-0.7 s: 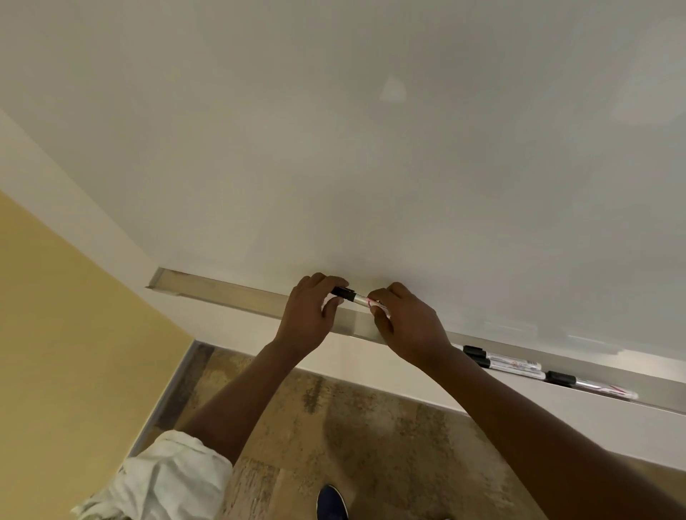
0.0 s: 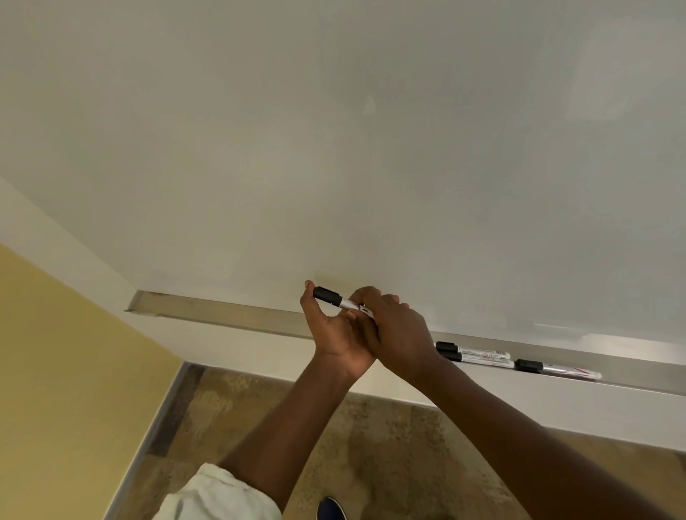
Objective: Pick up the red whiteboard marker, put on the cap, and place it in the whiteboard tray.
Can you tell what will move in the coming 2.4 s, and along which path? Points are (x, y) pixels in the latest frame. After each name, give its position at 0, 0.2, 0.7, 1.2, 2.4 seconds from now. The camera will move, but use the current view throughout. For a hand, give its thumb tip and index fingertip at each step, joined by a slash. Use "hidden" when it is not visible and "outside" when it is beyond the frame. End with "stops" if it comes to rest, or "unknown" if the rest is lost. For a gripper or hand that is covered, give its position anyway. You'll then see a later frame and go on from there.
white marker with black cap: (345, 303) (350, 301) (372, 311) (487, 335) (550, 359)
left hand: (318, 276)/(376, 293) (326, 276)/(375, 294) (347, 286)/(385, 300) (362, 364)/(338, 329) (365, 368)/(340, 331)
right hand: (359, 309)/(356, 302) (361, 306)/(359, 296) (380, 318)/(373, 303) (497, 344)/(491, 333) (550, 377)/(540, 352)

